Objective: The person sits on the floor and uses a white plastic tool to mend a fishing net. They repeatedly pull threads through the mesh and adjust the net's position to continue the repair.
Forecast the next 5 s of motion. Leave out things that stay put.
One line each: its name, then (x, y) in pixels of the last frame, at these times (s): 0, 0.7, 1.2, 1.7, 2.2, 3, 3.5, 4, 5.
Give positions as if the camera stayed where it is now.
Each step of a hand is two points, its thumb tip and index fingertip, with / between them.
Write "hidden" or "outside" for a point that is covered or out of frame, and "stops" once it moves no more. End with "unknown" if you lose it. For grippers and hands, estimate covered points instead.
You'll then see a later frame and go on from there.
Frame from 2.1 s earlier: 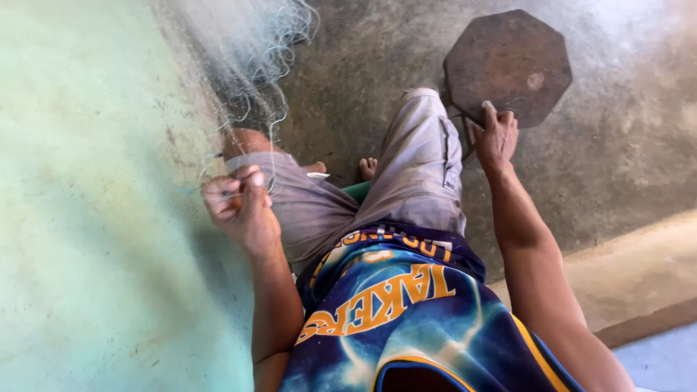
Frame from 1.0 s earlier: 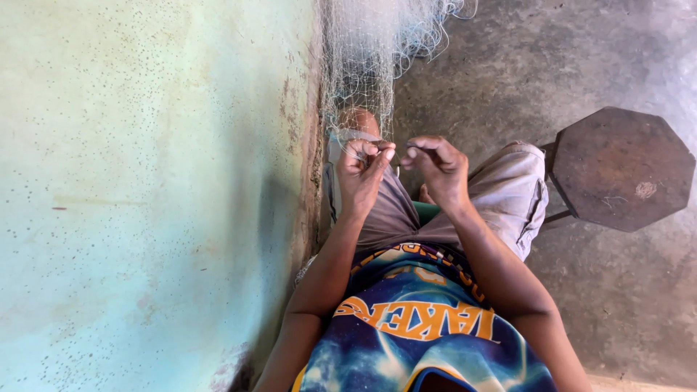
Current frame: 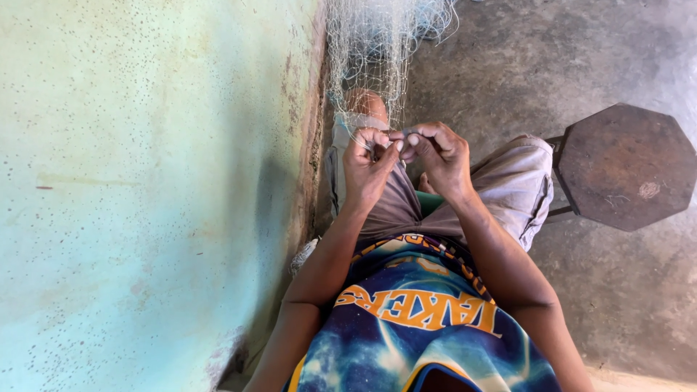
pale mesh fishing net: (372, 49) (370, 58) (374, 52) (398, 38) (399, 60) (357, 51) (342, 47) (347, 54) (342, 63)
white plastic netting needle: (401, 160) (401, 160) (401, 160) (401, 160) (401, 160) (471, 151) (480, 161) (443, 150) (370, 128)
small silver razor blade: (405, 136) (406, 136) (405, 153) (517, 167) (594, 177) stops
left hand: (405, 143)/(389, 142) (400, 144)/(386, 143) (395, 146)/(382, 145) (361, 141)/(352, 138) (358, 142)/(351, 137) (341, 138)/(337, 132) (330, 150)/(334, 131) (339, 153)/(342, 147) (337, 154)/(342, 155)
right hand: (411, 136)/(408, 137) (408, 136)/(405, 142) (411, 156)/(409, 159) (592, 166)/(601, 160) (507, 147)/(510, 139) (469, 147)/(462, 138) (481, 171)/(469, 150) (439, 162)/(420, 151) (390, 122)/(367, 117)

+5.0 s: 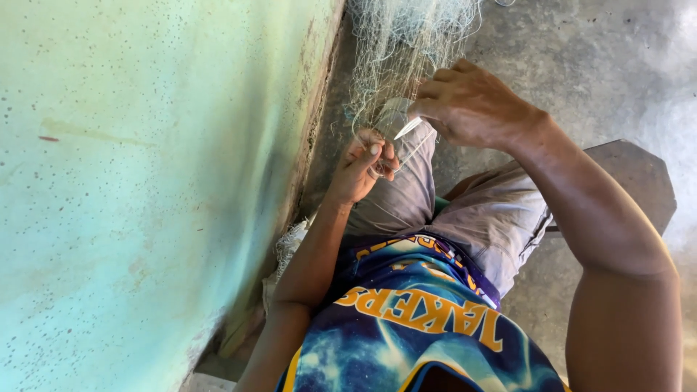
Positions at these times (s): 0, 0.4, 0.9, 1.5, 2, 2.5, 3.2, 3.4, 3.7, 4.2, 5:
pale mesh fishing net: (405, 49) (404, 50) (401, 50) (402, 51) (409, 52) (405, 52) (402, 60) (406, 64) (406, 65) (402, 63) (397, 66)
white plastic netting needle: (413, 124) (408, 124) (398, 125) (394, 149) (377, 175) (422, 136) (426, 141) (424, 140) (410, 148) (406, 160) (478, 109)
right hand: (437, 122)/(414, 113) (421, 120)/(409, 116) (411, 118)/(400, 119) (403, 140)/(389, 138) (391, 171)/(374, 168) (441, 132)/(426, 126) (441, 147)/(430, 140) (436, 142)/(424, 133) (423, 146)/(423, 137) (412, 161)/(402, 148) (493, 103)/(472, 98)

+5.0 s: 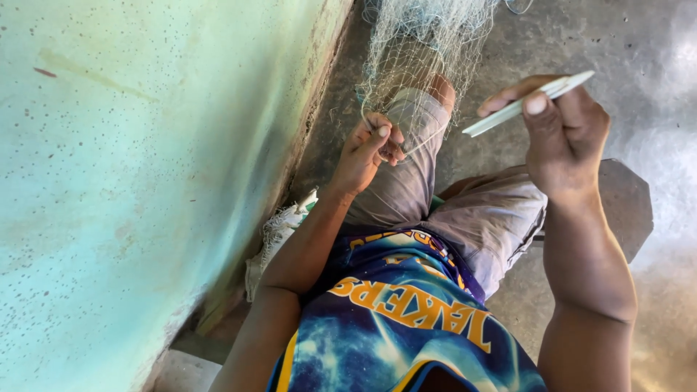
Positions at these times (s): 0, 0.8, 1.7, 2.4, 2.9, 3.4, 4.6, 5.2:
pale mesh fishing net: (423, 54) (426, 52) (425, 42) (434, 29) (439, 37) (438, 38) (440, 46) (428, 48)
white plastic netting needle: (528, 103) (507, 77) (499, 54) (405, 116) (440, 127) (435, 131) (407, 241) (425, 233)
left hand: (386, 129)/(388, 133) (396, 137)/(401, 138) (400, 134)/(399, 135) (399, 129)/(395, 140) (411, 131)/(409, 136) (415, 134)/(413, 137) (420, 144)/(413, 154) (389, 143)/(393, 144)
right hand: (530, 102)/(505, 95) (517, 56)/(487, 59) (505, 26)/(477, 33) (415, 115)/(414, 103) (433, 134)/(437, 119) (424, 136)/(429, 120) (401, 253)/(392, 239) (433, 250)/(420, 239)

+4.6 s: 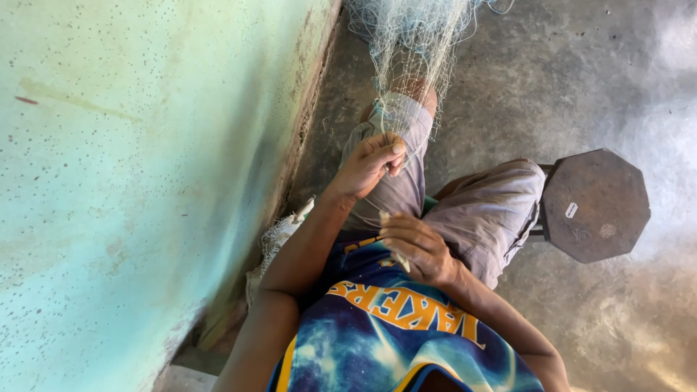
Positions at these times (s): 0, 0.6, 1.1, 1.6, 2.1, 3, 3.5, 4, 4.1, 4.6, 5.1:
white plastic netting needle: (394, 242) (412, 233) (473, 202) (475, 179) (377, 208) (421, 135) (415, 144) (394, 154) (404, 162) (402, 194) (441, 145)
left hand: (403, 147)/(397, 157) (375, 148)/(379, 149) (376, 153)/(378, 154) (381, 147)/(388, 144) (388, 147)/(394, 152) (393, 144)/(395, 143) (394, 144)/(400, 142) (396, 141)/(400, 142) (396, 141)/(397, 147) (405, 142)/(407, 146) (400, 140)/(401, 138)
right hand: (389, 254)/(380, 241) (421, 249)/(407, 239) (480, 209)/(465, 197) (469, 180)/(453, 167) (377, 211)/(369, 206) (428, 135)/(429, 121) (415, 139)/(415, 133) (392, 156)/(394, 141) (398, 178)/(393, 160) (398, 216)/(387, 214) (431, 147)/(440, 128)

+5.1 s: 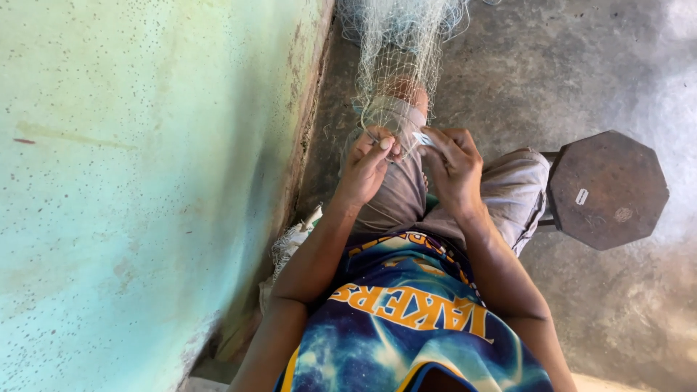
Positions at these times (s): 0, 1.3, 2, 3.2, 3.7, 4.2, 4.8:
pale mesh fishing net: (399, 52) (405, 46) (400, 57) (425, 45) (410, 53) (400, 65) (401, 70)
white plastic netting needle: (429, 143) (391, 144) (407, 163) (474, 117) (480, 130) (450, 102) (467, 77)
left hand: (389, 142)/(390, 140) (387, 147)/(394, 146) (399, 142)/(402, 145) (448, 129)/(436, 119) (422, 128)/(412, 121) (390, 138)/(394, 133) (400, 146)/(396, 142)
right hand: (420, 146)/(427, 126) (385, 144)/(390, 131) (403, 193)/(394, 185) (504, 126)/(492, 102) (529, 137)/(511, 121) (490, 71)/(471, 71) (515, 39)/(489, 40)

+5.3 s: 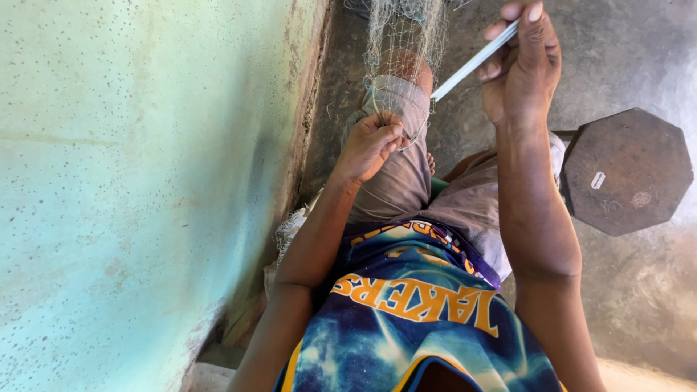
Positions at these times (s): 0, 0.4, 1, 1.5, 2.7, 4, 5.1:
pale mesh fishing net: (403, 49) (405, 51) (397, 53) (400, 58) (398, 65) (395, 41) (399, 3)
white plastic netting needle: (477, 59) (477, 65) (489, 139) (439, 180) (429, 174) (463, 145) (478, 145)
left hand: (400, 128)/(400, 128) (401, 126)/(403, 123) (397, 128)/(402, 122) (410, 133)/(410, 124) (406, 149)/(405, 141) (377, 123)/(380, 120) (371, 135)/(367, 135)
right hand: (539, 13)/(506, 16) (537, 19)/(504, 22) (537, 94)/(508, 95) (442, 136)/(426, 138) (409, 168)/(403, 166) (453, 129)/(443, 126) (478, 128)/(458, 120)

